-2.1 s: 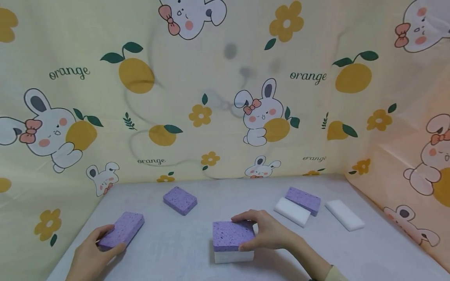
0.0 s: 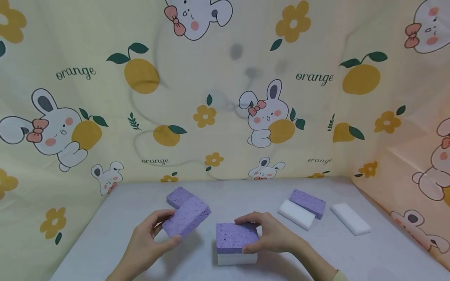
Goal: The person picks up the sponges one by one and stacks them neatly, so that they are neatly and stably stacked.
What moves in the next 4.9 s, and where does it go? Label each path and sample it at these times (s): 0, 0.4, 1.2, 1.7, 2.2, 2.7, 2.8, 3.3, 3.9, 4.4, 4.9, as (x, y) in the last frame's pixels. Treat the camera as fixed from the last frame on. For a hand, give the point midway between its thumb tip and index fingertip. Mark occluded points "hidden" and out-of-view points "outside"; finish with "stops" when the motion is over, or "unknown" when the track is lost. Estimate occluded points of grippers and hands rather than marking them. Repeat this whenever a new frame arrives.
purple sponge: (187, 218) (212, 219) (235, 229) stops
left hand: (183, 223) (206, 225) (229, 230) (228, 226) (232, 228) stops
right hand: (242, 235) (243, 235) (243, 231) (244, 228) (244, 230) (243, 230) (244, 230) (244, 231) (261, 212) (301, 208) (306, 213)

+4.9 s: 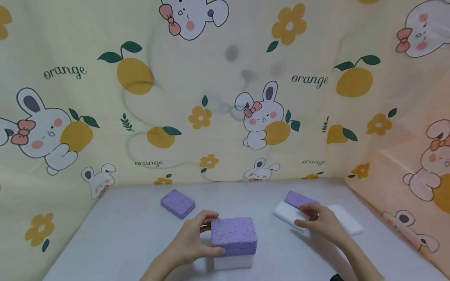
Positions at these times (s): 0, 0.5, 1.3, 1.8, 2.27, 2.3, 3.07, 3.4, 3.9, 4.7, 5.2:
white sponge: (290, 215) (290, 215) (291, 214) (290, 213) (290, 214) (289, 214) (288, 213) (287, 212) (284, 212) (279, 213) (277, 212)
right hand: (301, 214) (301, 217) (301, 220) (300, 219) (300, 219) (300, 219) (299, 218) (299, 216) (297, 216) (293, 214) (291, 214)

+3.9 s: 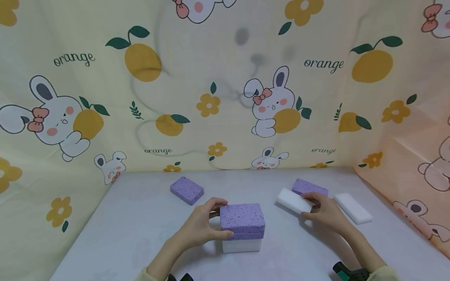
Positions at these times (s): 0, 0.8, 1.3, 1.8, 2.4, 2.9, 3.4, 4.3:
white sponge: (294, 201) (290, 202) (287, 201) (282, 197) (275, 196) (249, 204) (242, 212) (243, 213)
right hand: (305, 205) (302, 204) (299, 204) (294, 200) (286, 199) (264, 204) (257, 208) (257, 210)

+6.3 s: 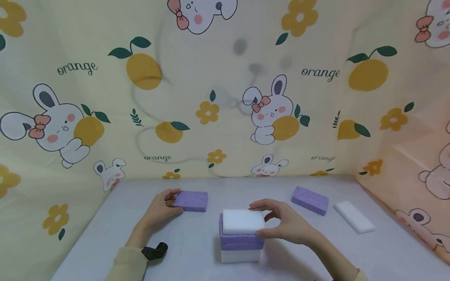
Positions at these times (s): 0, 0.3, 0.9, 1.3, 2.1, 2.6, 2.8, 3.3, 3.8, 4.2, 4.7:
white sponge: (243, 222) (244, 221) (242, 222) (243, 222) (243, 222) (243, 222) (243, 222) (244, 232) stops
purple sponge: (191, 201) (192, 200) (192, 201) (195, 200) (205, 183) (226, 189) (235, 196) (246, 214) stops
left hand: (186, 200) (186, 200) (186, 199) (189, 196) (197, 182) (217, 186) (225, 192) (238, 207) (237, 209) (237, 214) (236, 217)

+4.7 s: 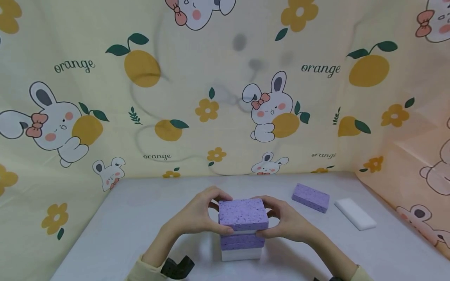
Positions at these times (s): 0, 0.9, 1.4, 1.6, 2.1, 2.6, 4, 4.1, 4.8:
purple sponge: (311, 197) (311, 197) (311, 197) (311, 197) (309, 197) (309, 197) (305, 199) (304, 198) (297, 201)
right hand: (257, 217) (257, 216) (298, 198) (316, 193) (321, 196) (319, 195) (315, 196) (315, 196) (306, 198)

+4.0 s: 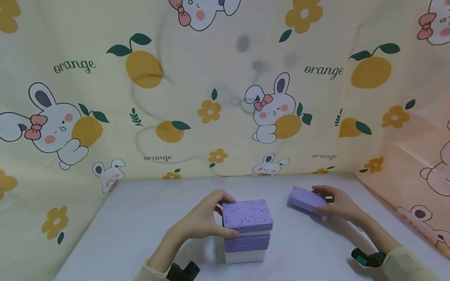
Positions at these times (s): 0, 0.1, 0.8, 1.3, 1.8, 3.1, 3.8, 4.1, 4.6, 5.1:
purple sponge: (247, 215) (247, 215) (247, 216) (247, 215) (248, 215) (251, 228) stops
purple sponge: (307, 201) (307, 200) (300, 203) (293, 204) (289, 199) (250, 208) stops
right hand: (317, 197) (316, 197) (308, 199) (300, 198) (298, 193) (260, 202) stops

